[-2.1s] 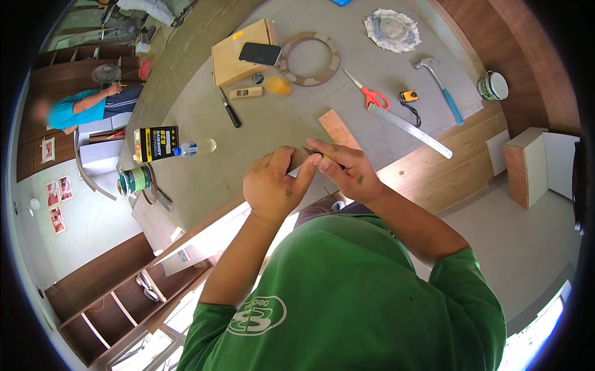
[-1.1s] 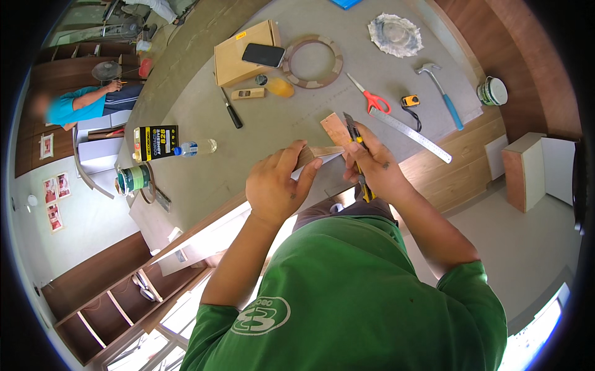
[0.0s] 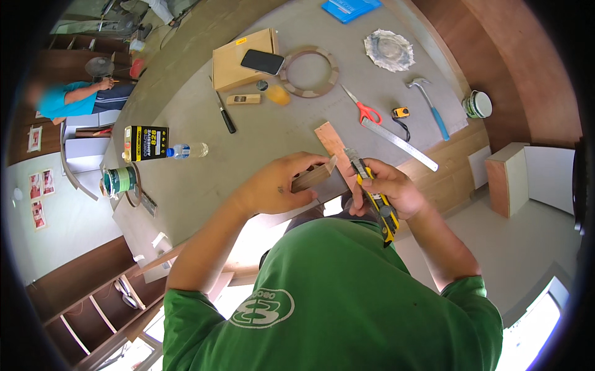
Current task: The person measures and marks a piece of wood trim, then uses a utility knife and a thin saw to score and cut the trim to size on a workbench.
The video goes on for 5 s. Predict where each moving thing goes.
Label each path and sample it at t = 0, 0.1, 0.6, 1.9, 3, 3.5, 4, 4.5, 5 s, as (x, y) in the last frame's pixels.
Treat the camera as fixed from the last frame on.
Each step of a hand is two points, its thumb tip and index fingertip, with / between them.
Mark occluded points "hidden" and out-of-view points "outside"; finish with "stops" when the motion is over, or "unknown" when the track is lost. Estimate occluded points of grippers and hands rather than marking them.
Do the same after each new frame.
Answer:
long brown wood trim board: (223, 215) (248, 213) (270, 206) (260, 217) (261, 195) stops
yellow and black utility knife: (374, 197) (372, 199) (361, 202) (372, 204) (362, 222) stops
left hand: (310, 197)/(326, 161) (314, 195)/(326, 160) (336, 155)/(341, 162) (323, 196)/(340, 163) (333, 210)/(349, 187) stops
right hand: (364, 181)/(348, 174) (360, 184)/(344, 176) (351, 188)/(334, 176) (367, 205)/(361, 189) (364, 231)/(366, 210) stops

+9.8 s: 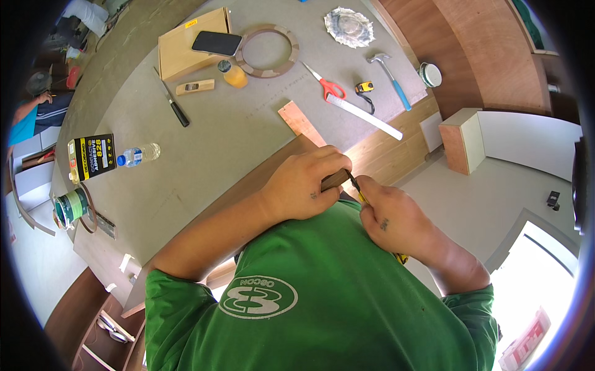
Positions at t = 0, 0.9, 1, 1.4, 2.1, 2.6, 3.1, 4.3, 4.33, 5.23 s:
long brown wood trim board: (247, 187) (245, 186) (246, 186) (246, 186) (245, 186) (247, 186) (260, 214) (230, 208) (228, 210) (222, 229)
yellow and black utility knife: (363, 198) (364, 197) (364, 197) (362, 196) (363, 198) (356, 203) (393, 176) (403, 162) (396, 156) (343, 80)
left hand: (336, 188)/(348, 168) (334, 186)/(346, 167) (334, 186)/(346, 167) (334, 188)/(347, 167) (334, 187)/(346, 167) (333, 185)/(346, 151) (325, 176)/(339, 161) (307, 158)/(309, 136) (305, 159)/(307, 137) (316, 157)/(313, 125)
right hand: (365, 205)/(362, 186) (366, 206)/(364, 187) (366, 206)/(364, 187) (365, 204)/(363, 186) (365, 207)/(364, 188) (361, 209)/(359, 190) (387, 164)/(376, 146) (399, 138)/(391, 145) (388, 132)/(381, 139) (333, 102)/(331, 101)

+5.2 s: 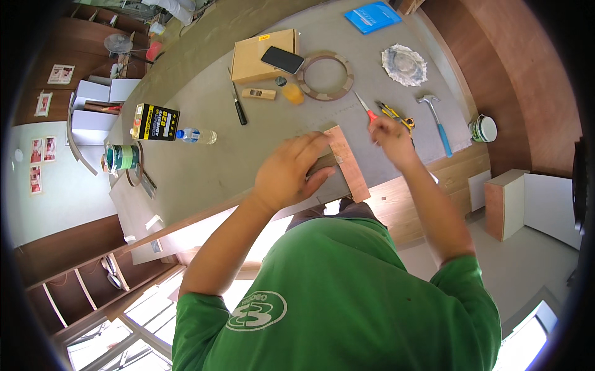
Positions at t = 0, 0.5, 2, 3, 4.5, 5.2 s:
long brown wood trim board: (234, 201) (233, 201) (258, 178) (226, 191) (253, 186) (265, 183)
thin metal file with black handle: (236, 100) (236, 100) (244, 100) (289, 122) (369, 196) (361, 227)
left hand: (330, 170)/(331, 141) (332, 170)/(327, 139) (253, 109)/(243, 114) (284, 170)/(291, 150) (323, 188)/(330, 167) (330, 197)/(339, 175)
right hand: (371, 132)/(370, 130) (345, 162)/(350, 159) (336, 174)/(337, 153) (323, 154)/(324, 130) (377, 229)/(379, 187) (364, 244)/(369, 209)

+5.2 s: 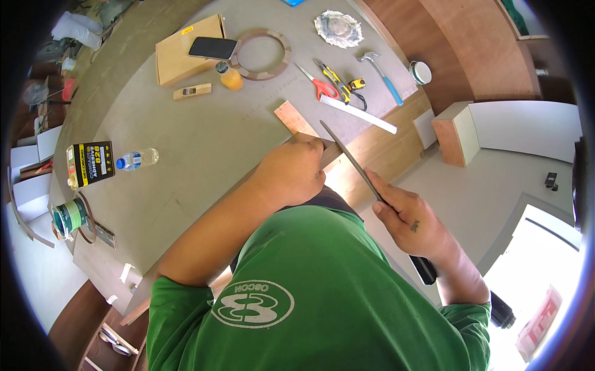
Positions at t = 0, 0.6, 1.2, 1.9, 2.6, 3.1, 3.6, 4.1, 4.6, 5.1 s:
long brown wood trim board: (240, 184) (233, 183) (316, 151) (314, 150) (306, 148) (307, 139) (318, 133) (298, 139) (304, 139) (313, 139)
thin metal file with black handle: (374, 190) (362, 178) (345, 157) (342, 156) (340, 157) (359, 141) (360, 147) (348, 153) (347, 159) (348, 159)
left hand: (316, 173)/(315, 148) (307, 169)/(306, 142) (305, 170)/(307, 142) (303, 169)/(306, 141) (299, 168)/(299, 144) (309, 154)/(320, 127) (304, 149)/(315, 133) (305, 153)/(303, 127) (306, 149)/(298, 142) (309, 153)/(298, 144)
right hand: (378, 205)/(370, 171) (369, 193)/(360, 158) (349, 175)/(343, 142) (347, 173)/(340, 140) (345, 172)/(338, 138) (360, 146)/(355, 129) (362, 155)/(350, 131) (360, 165)/(343, 140) (361, 178)/(343, 151) (358, 177)/(343, 147)

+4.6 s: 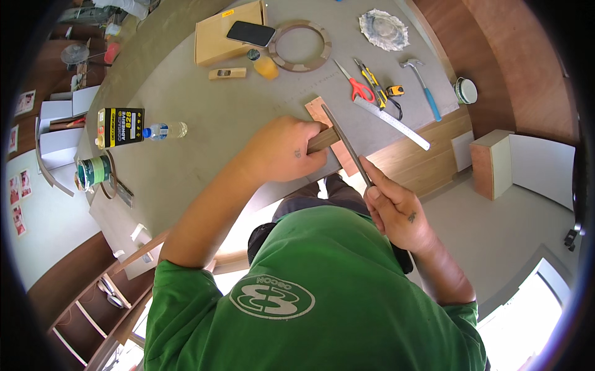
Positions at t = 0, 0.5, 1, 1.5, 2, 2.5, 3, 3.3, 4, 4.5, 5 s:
thin metal file with black handle: (361, 171) (361, 170) (367, 172) (359, 163) (360, 168) (352, 153) (359, 167) (353, 158) (351, 156) (349, 155) (388, 176)
left hand: (321, 151)/(315, 142) (324, 156)/(316, 144) (324, 154)/(311, 145) (321, 152)/(313, 140) (322, 156)/(314, 146) (321, 153)/(313, 143) (320, 155)/(314, 145) (321, 156)/(315, 145) (320, 156)/(311, 146) (321, 156)/(313, 146) (334, 155)/(336, 124)
right hand: (371, 193)/(359, 161) (368, 192)/(360, 157) (374, 191)/(366, 158) (365, 183)/(358, 150) (367, 187)/(359, 156) (359, 173)/(351, 141) (363, 184)/(355, 153) (359, 172)/(350, 144) (357, 172)/(349, 144) (354, 166)/(346, 138) (387, 169)/(383, 151)

